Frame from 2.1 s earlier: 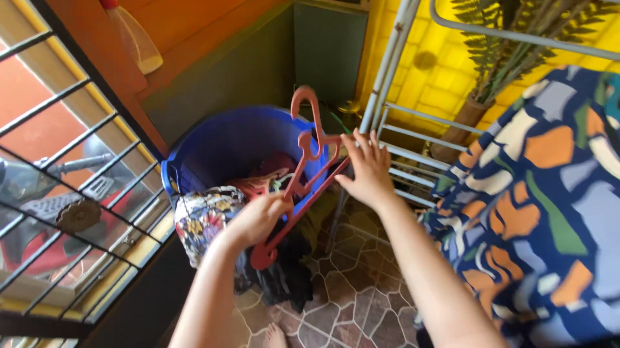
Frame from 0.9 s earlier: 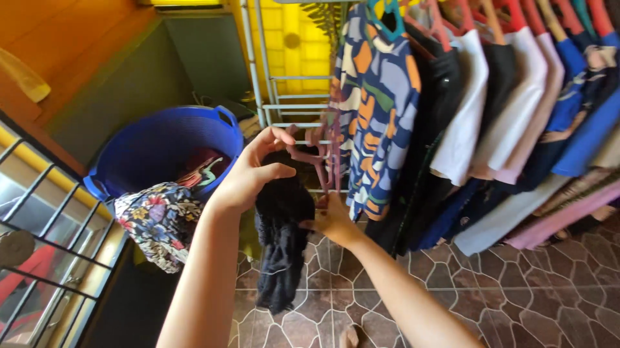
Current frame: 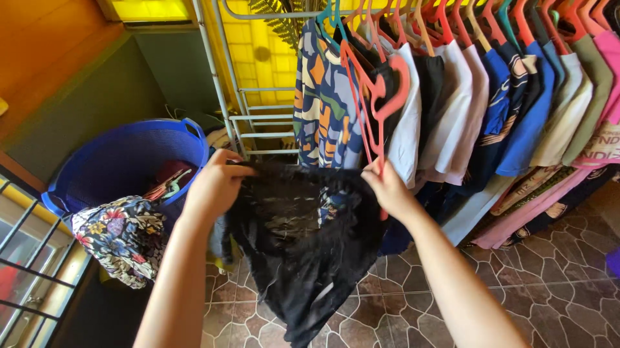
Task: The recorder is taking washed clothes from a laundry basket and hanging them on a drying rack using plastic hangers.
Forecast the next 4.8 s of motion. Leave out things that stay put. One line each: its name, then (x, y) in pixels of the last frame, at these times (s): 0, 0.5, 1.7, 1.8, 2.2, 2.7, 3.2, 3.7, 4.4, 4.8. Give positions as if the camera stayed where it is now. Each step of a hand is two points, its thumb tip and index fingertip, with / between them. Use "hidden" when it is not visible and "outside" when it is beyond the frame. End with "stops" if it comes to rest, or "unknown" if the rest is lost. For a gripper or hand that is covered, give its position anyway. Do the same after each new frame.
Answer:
coral plastic hanger: (373, 111) (370, 99) (319, 175) (323, 176) (329, 192) (346, 197) (330, 166) (325, 169) (328, 150) (340, 144)
black lace top: (305, 242) (338, 214) (290, 248) (290, 250) (312, 242) (323, 227) (326, 243) (318, 244) (318, 229) (323, 232)
left hand: (235, 182)/(253, 177) (294, 152)/(285, 138) (262, 170)/(264, 156) (262, 169)/(266, 160) (238, 198)/(237, 180) (255, 183)/(258, 174) (312, 173)/(313, 142) (311, 164)/(309, 158) (310, 140)/(308, 135) (253, 153)/(253, 141)
right hand: (364, 174)/(372, 173) (386, 150)/(388, 156) (352, 192)/(350, 186) (345, 201)/(345, 193) (373, 198)/(369, 188) (391, 202)/(388, 198) (372, 174)/(369, 168) (399, 152)/(396, 142) (390, 162)/(387, 145) (409, 159)/(401, 150)

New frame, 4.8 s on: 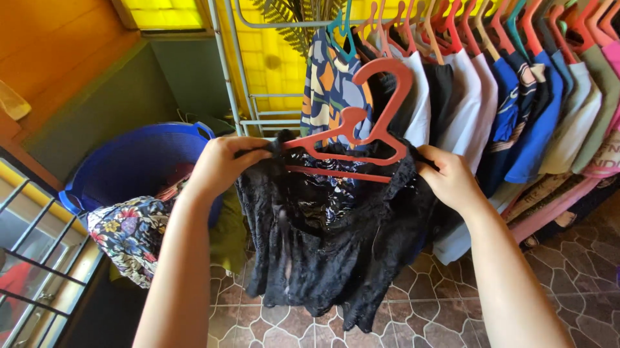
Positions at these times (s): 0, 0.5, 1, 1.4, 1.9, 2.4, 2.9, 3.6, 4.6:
coral plastic hanger: (349, 150) (351, 133) (321, 118) (317, 73) (324, 35) (326, 25) (317, 41) stops
black lace top: (329, 237) (339, 224) (330, 212) (318, 193) (325, 164) (332, 164) (366, 115) stops
floral blouse: (128, 237) (128, 237) (128, 237) (128, 237) (128, 237) (128, 237) (128, 237) (128, 237) (156, 223)
left hand: (264, 157)/(265, 146) (258, 145)/(254, 134) (295, 144)/(273, 113) (339, 133)/(324, 101) (334, 90)/(323, 67) (327, 95)/(320, 75) (260, 126)/(250, 109) (141, 203)/(136, 194) (123, 205)/(115, 208)
right hand: (417, 166)/(409, 157) (417, 149)/(410, 138) (365, 150)/(354, 141) (339, 95)/(333, 92) (336, 59)/(330, 58) (312, 62)/(332, 34) (263, 109)/(270, 95) (199, 155)/(206, 145) (189, 186)/(190, 184)

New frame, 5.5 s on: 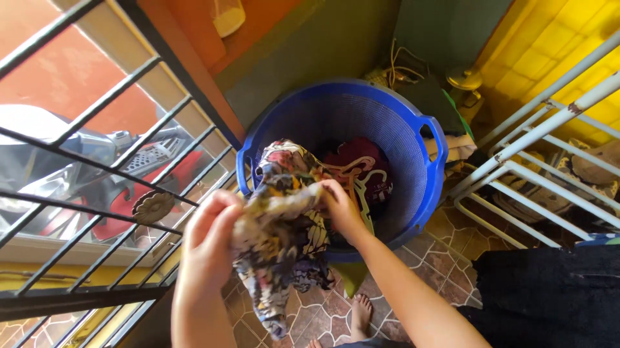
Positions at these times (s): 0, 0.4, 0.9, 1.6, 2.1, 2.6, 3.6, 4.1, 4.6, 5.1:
floral blouse: (281, 232) (274, 295) outside outside outside outside (306, 262) (322, 275) outside outside
peach plastic hanger: (347, 179) (347, 179) (347, 179) (347, 179) (347, 179) (347, 179) (347, 179) (338, 175) (364, 208) outside
left hand: (230, 208)/(234, 212) (268, 245)/(282, 220) (235, 219)/(244, 209) (252, 308)/(270, 298) outside outside (282, 230)/(282, 231) (300, 231)/(303, 226) (391, 274)/(379, 252) outside
right hand: (317, 199)/(315, 186) (311, 220)/(300, 209) (522, 340)/(483, 312) outside outside outside (338, 204)/(350, 203) (374, 196)/(375, 198) (445, 295)/(441, 290) outside

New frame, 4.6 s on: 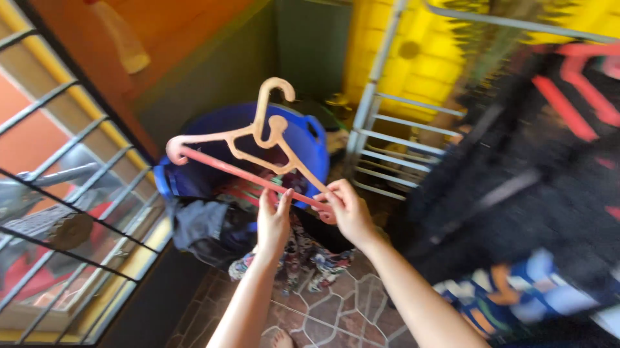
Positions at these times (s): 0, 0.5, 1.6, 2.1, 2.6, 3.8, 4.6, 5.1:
floral blouse: (300, 256) outside outside outside outside outside outside outside
peach plastic hanger: (262, 155) (344, 230) (346, 287) (581, 266) (610, 293) (454, 333) outside outside
left hand: (289, 190)/(282, 187) (333, 263)/(336, 261) (356, 334)/(346, 312) (297, 335)/(301, 335) (361, 310)/(385, 283) outside/(451, 331) outside/(410, 329) outside
right hand: (327, 194)/(325, 194) (392, 259)/(403, 220) outside/(353, 340) (498, 335)/(508, 337) outside outside outside outside

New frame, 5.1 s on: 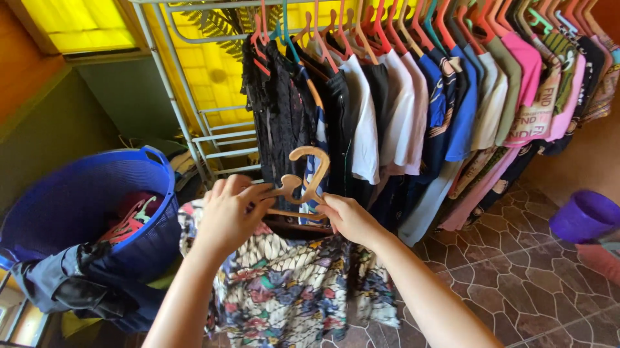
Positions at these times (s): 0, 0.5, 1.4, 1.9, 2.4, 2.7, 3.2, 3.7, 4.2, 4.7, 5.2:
floral blouse: (291, 280) (286, 269) (286, 253) (300, 257) (297, 249) (299, 255) (293, 256) (282, 257) (279, 258) (270, 209) (266, 158)
peach plastic hanger: (295, 198) (272, 197) (250, 186) (266, 188) (287, 165) (278, 176) (261, 186) (256, 188) (252, 174) (248, 102) (243, 59)
left hand: (266, 205)/(267, 188) (252, 176)/(250, 177) (229, 173)/(236, 183) (236, 174)/(242, 174) (191, 196)/(189, 169) (223, 189)/(220, 183) (219, 188)/(215, 190) (215, 190)/(205, 195) (230, 175)/(214, 163) (270, 139)/(258, 119) (261, 90)/(258, 76)
right hand: (320, 208)/(320, 209) (323, 190)/(320, 191) (340, 177)/(334, 171) (338, 185)/(342, 184) (369, 175)/(371, 175) (356, 182)/(361, 183) (336, 192)/(342, 192) (334, 198)/(329, 193) (295, 212)/(286, 204) (273, 138)/(266, 127) (259, 89)/(254, 87)

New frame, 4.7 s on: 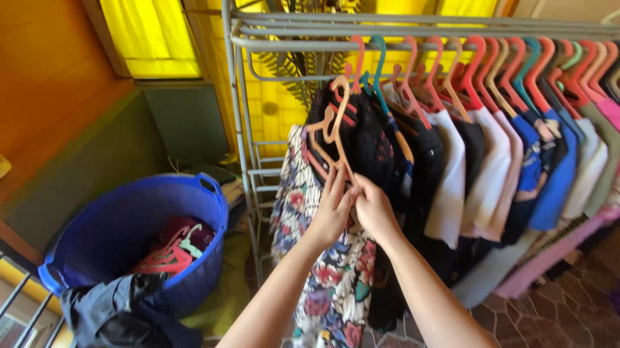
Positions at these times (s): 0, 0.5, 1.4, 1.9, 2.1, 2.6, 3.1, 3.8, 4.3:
floral blouse: (325, 256) (322, 197) (331, 181) stops
peach plastic hanger: (329, 145) (324, 100) (333, 103) stops
mint green plastic hanger: (190, 245) (190, 245) (190, 245) (190, 245) (190, 245) (190, 245) (201, 227) (171, 169) (156, 212)
black satin garment: (111, 311) (111, 311) (111, 311) (111, 311) (111, 311) (111, 311) (145, 267) (140, 266) (136, 286)
left hand: (354, 190)/(340, 165) (344, 134)/(338, 118) (251, 202)/(251, 204) (196, 266)/(192, 268) (186, 272)/(173, 266) (143, 251)/(149, 250) (130, 271)/(122, 269) (132, 270)/(122, 280) (144, 300)/(152, 304)
right hand: (354, 188)/(346, 173) (338, 131)/(332, 129) (230, 220)/(230, 222) (184, 266)/(178, 274) (168, 273)/(161, 276) (200, 240)/(190, 236) (210, 233)/(211, 234) (196, 185)/(197, 180) (181, 230)/(186, 234)

